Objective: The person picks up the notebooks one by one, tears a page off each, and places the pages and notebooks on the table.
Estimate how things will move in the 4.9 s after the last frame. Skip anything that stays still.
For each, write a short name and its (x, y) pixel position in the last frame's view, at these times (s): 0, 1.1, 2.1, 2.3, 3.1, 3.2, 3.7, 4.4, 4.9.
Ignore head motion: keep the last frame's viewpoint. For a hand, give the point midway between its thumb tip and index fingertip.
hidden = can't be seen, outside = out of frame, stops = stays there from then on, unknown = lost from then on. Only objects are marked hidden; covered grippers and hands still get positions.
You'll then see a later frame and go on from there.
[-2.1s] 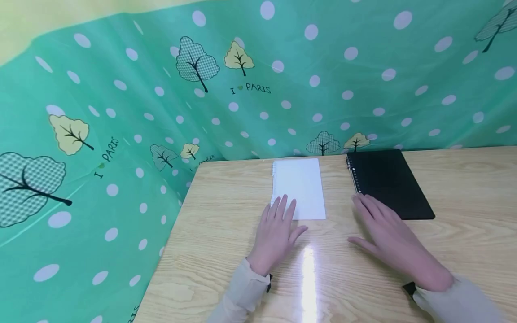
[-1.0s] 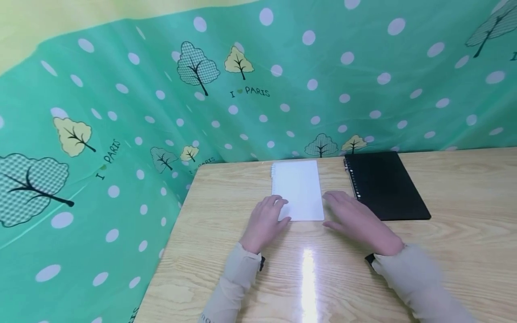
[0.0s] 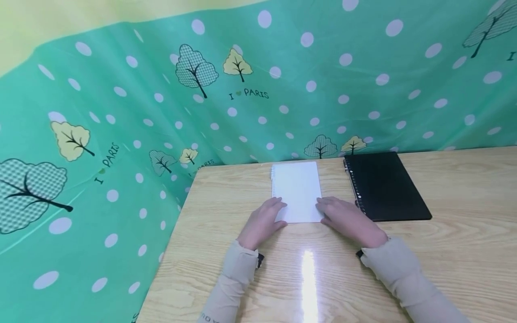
white spiral notebook with translucent cover: (296, 191) (296, 191) (296, 191) (296, 191) (295, 190) (295, 190) (293, 190) (288, 187) (288, 182)
left hand: (283, 216) (282, 214) (282, 213) (283, 213) (281, 213) (281, 213) (279, 213) (276, 211) (274, 207)
right hand: (317, 215) (317, 212) (319, 192) (318, 193) (312, 194) (311, 194) (304, 192) (290, 189) (282, 193)

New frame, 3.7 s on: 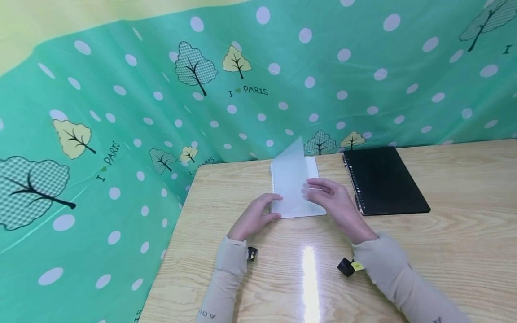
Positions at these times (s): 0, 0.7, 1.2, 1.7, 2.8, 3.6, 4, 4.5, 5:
white spiral notebook with translucent cover: (293, 186) (288, 183) (288, 178) (290, 176) (284, 177) (282, 179) (280, 180) stops
left hand: (279, 209) (277, 207) (274, 203) (267, 176) (254, 170) (237, 177) (234, 181) (227, 187) (225, 192)
right hand: (304, 187) (290, 185) (282, 189) (273, 193) (260, 201) (256, 206) (261, 207) (262, 211) (263, 213)

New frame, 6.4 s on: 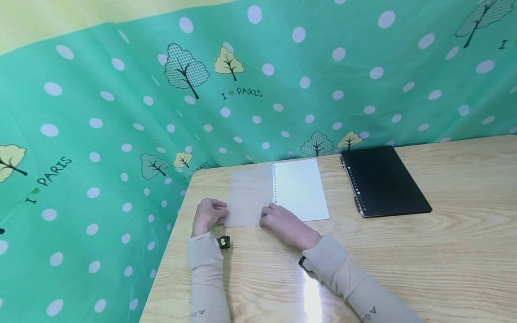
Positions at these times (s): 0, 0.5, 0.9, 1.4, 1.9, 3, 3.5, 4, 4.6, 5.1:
left hand: (223, 211) (223, 212) (224, 211) (233, 191) (255, 186) (268, 192) unknown
right hand: (260, 228) (260, 228) (261, 228) (264, 217) (284, 192) (303, 172) (303, 169) (305, 163) (304, 166) (300, 180)

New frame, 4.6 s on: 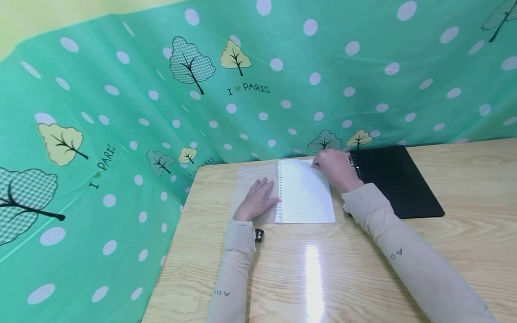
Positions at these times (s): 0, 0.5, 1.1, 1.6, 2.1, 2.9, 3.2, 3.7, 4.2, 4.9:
white lined notebook page: (305, 192) (303, 196) (304, 200) (303, 199) (295, 197) (284, 190) (286, 192) (290, 191) (291, 192) (294, 193)
right hand: (312, 165) (306, 180) (304, 190) (304, 193) (304, 193) (302, 200) (301, 196) (302, 194) (306, 192) (311, 193)

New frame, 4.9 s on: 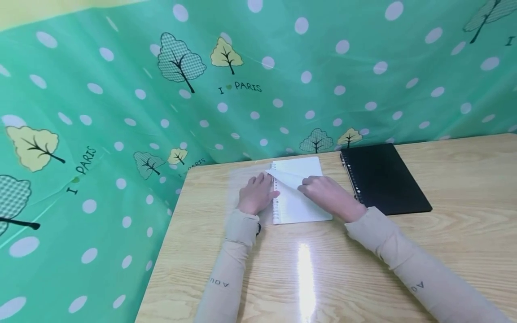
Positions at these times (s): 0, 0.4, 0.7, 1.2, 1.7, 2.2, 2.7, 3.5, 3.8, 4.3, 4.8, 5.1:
white lined notebook page: (294, 196) (295, 197) (296, 196) (295, 200) (292, 205) (286, 206) (285, 213) (290, 222) (290, 223) (289, 233) (286, 253) (287, 255)
right hand: (304, 192) (308, 197) (311, 202) (308, 216) (305, 223) (292, 215) (294, 216) (290, 248) (286, 254) (284, 266) (283, 295) (280, 306)

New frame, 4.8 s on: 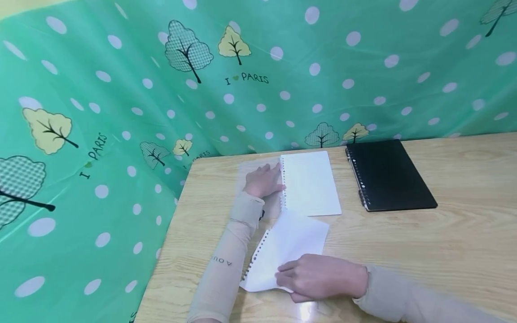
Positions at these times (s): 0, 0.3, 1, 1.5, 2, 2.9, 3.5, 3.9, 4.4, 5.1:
white lined notebook page: (289, 246) (290, 248) (290, 255) (291, 246) (294, 236) (291, 230) (298, 242) (298, 246) (300, 259) (300, 265)
right hand: (285, 287) (283, 297) (286, 301) (291, 278) (300, 254) (309, 232) (313, 216) (312, 214) (312, 221) (314, 225)

